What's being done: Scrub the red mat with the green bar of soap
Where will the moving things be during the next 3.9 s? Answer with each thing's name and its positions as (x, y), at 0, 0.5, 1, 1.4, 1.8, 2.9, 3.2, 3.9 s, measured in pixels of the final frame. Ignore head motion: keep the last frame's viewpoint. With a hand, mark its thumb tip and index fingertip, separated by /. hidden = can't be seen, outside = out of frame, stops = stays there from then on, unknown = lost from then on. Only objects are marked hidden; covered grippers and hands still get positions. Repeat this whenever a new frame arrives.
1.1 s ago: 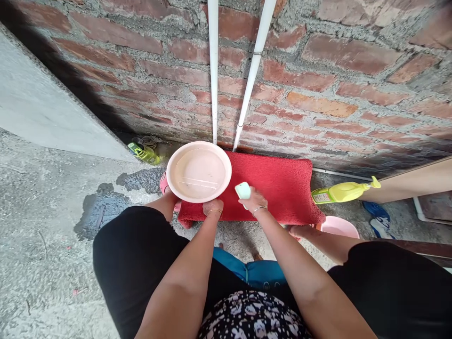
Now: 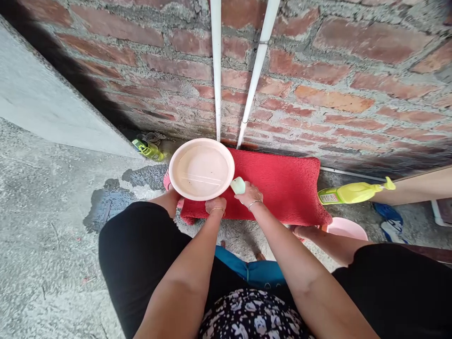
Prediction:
pale green soap bar: (239, 186) (290, 198) (248, 184) (257, 182) (271, 186) (301, 195) (273, 188) (283, 199)
left hand: (221, 199)/(217, 201) (220, 199)/(217, 200) (221, 199)/(218, 201) (221, 200)/(218, 202) (219, 199)/(217, 202) (219, 198)/(217, 202) (234, 211)/(231, 206) (252, 273)/(247, 275)
right hand: (235, 196)/(243, 186) (282, 200)/(287, 195) (242, 190)/(252, 182) (252, 188)/(262, 182) unknown

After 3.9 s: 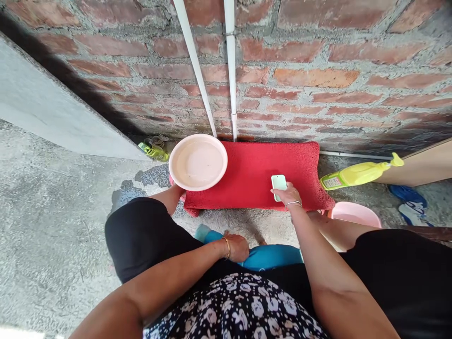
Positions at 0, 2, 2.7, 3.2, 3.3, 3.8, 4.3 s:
pale green soap bar: (279, 186) (285, 180) (279, 178) (244, 162) (237, 160) (291, 166) (239, 153)
right hand: (273, 190)/(283, 185) (275, 183)/(287, 181) (274, 178)/(287, 172) (240, 169)/(247, 159) (233, 168)/(239, 157) (280, 169)/(294, 163) (237, 161)/(242, 150)

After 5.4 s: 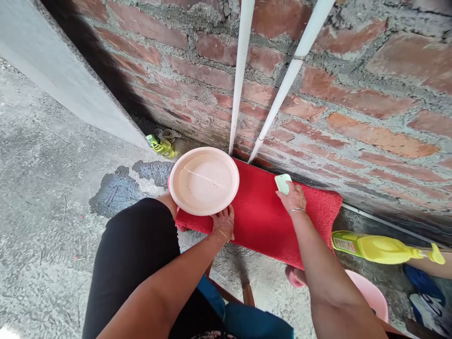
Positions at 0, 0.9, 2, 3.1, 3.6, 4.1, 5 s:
pale green soap bar: (284, 184) (306, 188) (296, 200) (329, 234) (279, 221) (289, 231) (291, 248)
right hand: (278, 192)/(287, 182) (298, 195)/(309, 187) (286, 205)/(298, 198) (316, 233)/(331, 232) (272, 229)/(280, 220) (281, 237)/(291, 230) (283, 255)/(292, 246)

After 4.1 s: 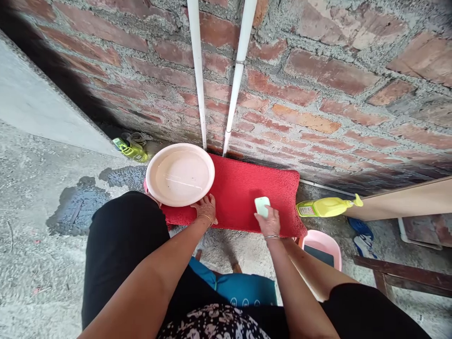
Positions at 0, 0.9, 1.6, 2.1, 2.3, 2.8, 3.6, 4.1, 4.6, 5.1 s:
pale green soap bar: (263, 207) (266, 222) (250, 195) (267, 195) (273, 195) (276, 190) (231, 172) (293, 186) (223, 166) (290, 178)
right hand: (257, 214)/(265, 206) (260, 228)/(267, 220) (249, 204)/(254, 195) unknown

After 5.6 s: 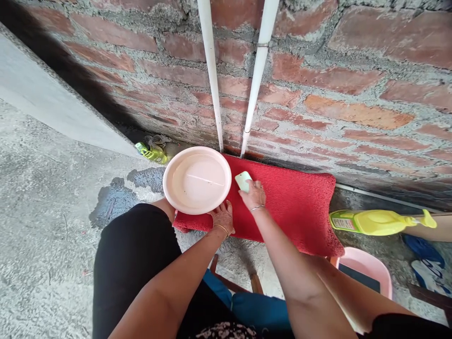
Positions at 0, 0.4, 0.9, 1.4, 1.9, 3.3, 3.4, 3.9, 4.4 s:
pale green soap bar: (244, 182) (266, 186) (300, 224) (253, 211) (237, 213) (225, 207) (236, 207) (291, 219) (240, 202)
left hand: (232, 233)/(229, 201) (233, 233)/(229, 202) (233, 234)/(231, 200) (233, 231)/(228, 203) (213, 223)/(215, 215) (220, 232)/(212, 210) stops
right hand: (240, 191)/(246, 181) (260, 195)/(268, 186) (290, 226)/(302, 222) (249, 219)/(257, 210) (233, 223)/(239, 213) (222, 218)/(227, 207) (233, 219)/(239, 209) (281, 224)/(293, 221) (237, 213)/(243, 203)

